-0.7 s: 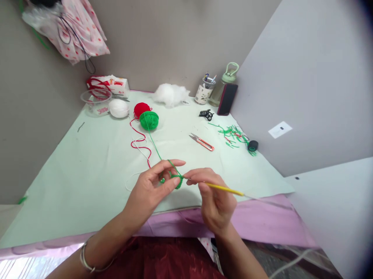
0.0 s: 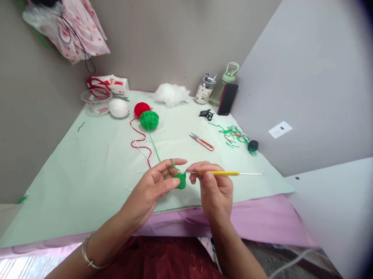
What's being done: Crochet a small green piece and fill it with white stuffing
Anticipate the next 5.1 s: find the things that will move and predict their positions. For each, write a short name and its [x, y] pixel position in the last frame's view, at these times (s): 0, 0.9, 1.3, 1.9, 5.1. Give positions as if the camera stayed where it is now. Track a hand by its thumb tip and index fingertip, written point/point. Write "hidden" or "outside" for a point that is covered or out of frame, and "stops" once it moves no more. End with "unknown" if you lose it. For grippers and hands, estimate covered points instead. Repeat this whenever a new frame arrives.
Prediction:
yellow-handled crochet hook: [223, 174] [204, 208] [216, 182] [204, 170] [186, 169]
small green crochet piece: [181, 181] [181, 185] [180, 179] [178, 178] [156, 167]
left hand: [183, 177]/[185, 162] [183, 174]/[183, 157] [186, 174]/[185, 158] [182, 167]/[178, 170] [154, 149]/[151, 151]
right hand: [205, 170]/[194, 172] [191, 184]/[182, 178] [190, 177]/[183, 172] [187, 172]/[182, 163] unknown

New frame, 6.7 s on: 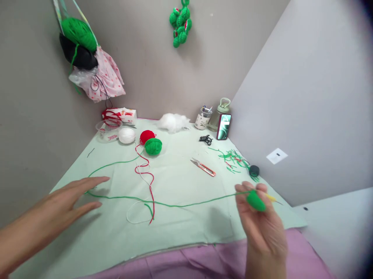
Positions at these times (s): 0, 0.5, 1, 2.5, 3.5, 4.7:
yellow-handled crochet hook: [267, 196] [228, 201] [229, 204] [208, 206] [211, 226] [211, 204]
small green crochet piece: [255, 201] [209, 213] [211, 218] [182, 212] [173, 203] [183, 212]
right hand: [260, 191]/[262, 189] [212, 200]/[213, 202] [215, 203]/[216, 207] [190, 205]/[184, 201] [188, 213]/[177, 207] [194, 200]/[187, 199]

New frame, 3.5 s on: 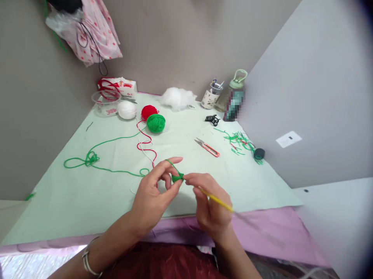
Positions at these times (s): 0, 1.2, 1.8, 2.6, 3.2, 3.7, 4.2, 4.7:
yellow-handled crochet hook: [218, 201] [219, 181] [226, 176] [221, 186] [220, 182] [226, 174] [230, 200] [205, 213]
small green crochet piece: [177, 179] [189, 187] [183, 186] [185, 185] [189, 186] [184, 186] [181, 182] [181, 186]
left hand: [181, 181]/[181, 163] [190, 183]/[192, 164] [186, 183]/[187, 163] [190, 181]/[190, 163] [191, 184]/[194, 168] [184, 184]/[189, 167] [184, 176]/[187, 163] [189, 178]/[190, 165]
right hand: [193, 188]/[183, 182] [200, 177]/[193, 176] [213, 175]/[200, 178] [200, 179]/[192, 178] [201, 177]/[194, 176] [214, 174]/[202, 178] [205, 188]/[195, 181] [193, 189]/[185, 182]

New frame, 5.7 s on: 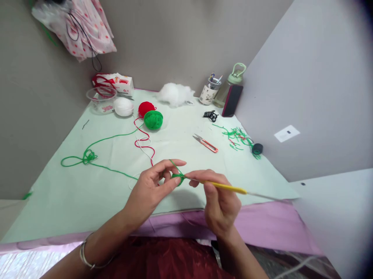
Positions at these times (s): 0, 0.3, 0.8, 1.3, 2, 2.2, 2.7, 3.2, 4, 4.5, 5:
yellow-handled crochet hook: [227, 188] [203, 214] [194, 215] [218, 184] [220, 173] [219, 169] [223, 205] [222, 180] [221, 173] [222, 170] [231, 184]
small green crochet piece: [178, 179] [179, 178] [181, 177] [182, 181] [186, 181] [187, 183] [181, 178] [186, 183] [187, 183] [181, 184] [180, 182]
left hand: [182, 176]/[185, 166] [186, 178]/[183, 159] [185, 176]/[184, 160] [188, 179]/[188, 162] [188, 177]/[192, 164] [187, 179]/[191, 166] [185, 179]/[184, 162] [187, 178]/[187, 161] [188, 179]/[192, 165] [184, 183]/[188, 167] [181, 181]/[187, 169]
right hand: [206, 183]/[193, 177] [188, 188]/[177, 182] [188, 188]/[177, 184] [197, 177]/[189, 175] [204, 171]/[197, 171] [211, 167]/[202, 171] [197, 190]/[188, 182] [205, 175]/[196, 176] [203, 172]/[195, 171] [212, 172]/[200, 175] [210, 181]/[200, 179]

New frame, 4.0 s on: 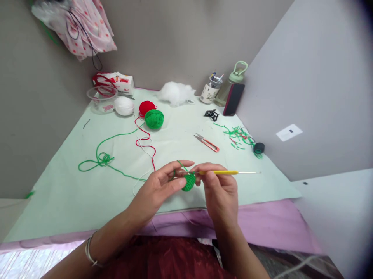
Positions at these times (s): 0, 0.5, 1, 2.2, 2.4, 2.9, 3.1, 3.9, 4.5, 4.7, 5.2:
yellow-handled crochet hook: [223, 172] [224, 169] [233, 183] [225, 194] [216, 183] [216, 176] [216, 175] [235, 176] [206, 186] [206, 187] [207, 184]
small green crochet piece: [188, 182] [182, 183] [181, 181] [175, 179] [182, 184] [183, 183] [182, 183] [183, 178] stops
left hand: [189, 178]/[194, 165] [185, 182]/[189, 166] [182, 180]/[188, 169] [181, 173]/[185, 163] [187, 179]/[187, 164] [184, 176]/[190, 165] [184, 174]/[189, 164] [184, 171]/[187, 160] [185, 178]/[183, 161] stops
right hand: [205, 171]/[197, 170] [213, 171]/[201, 175] [212, 180]/[201, 178] [199, 182]/[190, 176] [197, 177]/[190, 175] [199, 173]/[192, 172] [197, 173]/[190, 171] [216, 169]/[208, 165] [184, 179]/[191, 176] [184, 179]/[192, 177] [189, 176]/[191, 174]

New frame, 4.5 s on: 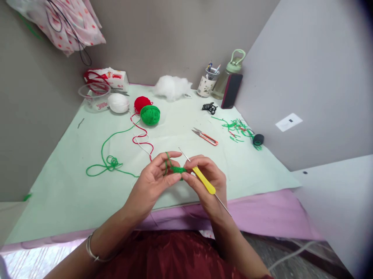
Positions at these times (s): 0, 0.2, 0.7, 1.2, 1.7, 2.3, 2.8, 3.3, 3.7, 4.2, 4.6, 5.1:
yellow-handled crochet hook: [203, 180] [203, 181] [205, 178] [206, 175] [222, 175] [215, 185] [214, 186] [211, 190] [203, 179] [215, 175] [217, 186] [223, 186]
small green crochet piece: [179, 172] [178, 173] [179, 174] [179, 177] [173, 173] [171, 173] [184, 177] [205, 219] [193, 211] [188, 179] [183, 168] [186, 172]
left hand: [182, 173]/[180, 156] [181, 173]/[180, 156] [180, 172]/[179, 156] [181, 174]/[178, 158] [175, 176]/[176, 159] [171, 175]/[178, 170] [177, 170]/[176, 155] [98, 148]/[98, 153] [171, 163]/[161, 187] [179, 168]/[184, 158] [183, 174]/[181, 144] [188, 176]/[185, 148]
right hand: [181, 174]/[188, 170] [182, 174]/[189, 172] [186, 171]/[188, 169] [188, 169]/[190, 166] [200, 169]/[188, 175] [188, 178]/[181, 181] [189, 172]/[179, 171] [196, 204]/[203, 221] [184, 190]/[194, 211] [192, 169]/[187, 178] [196, 169]/[185, 164] [197, 169]/[191, 165]

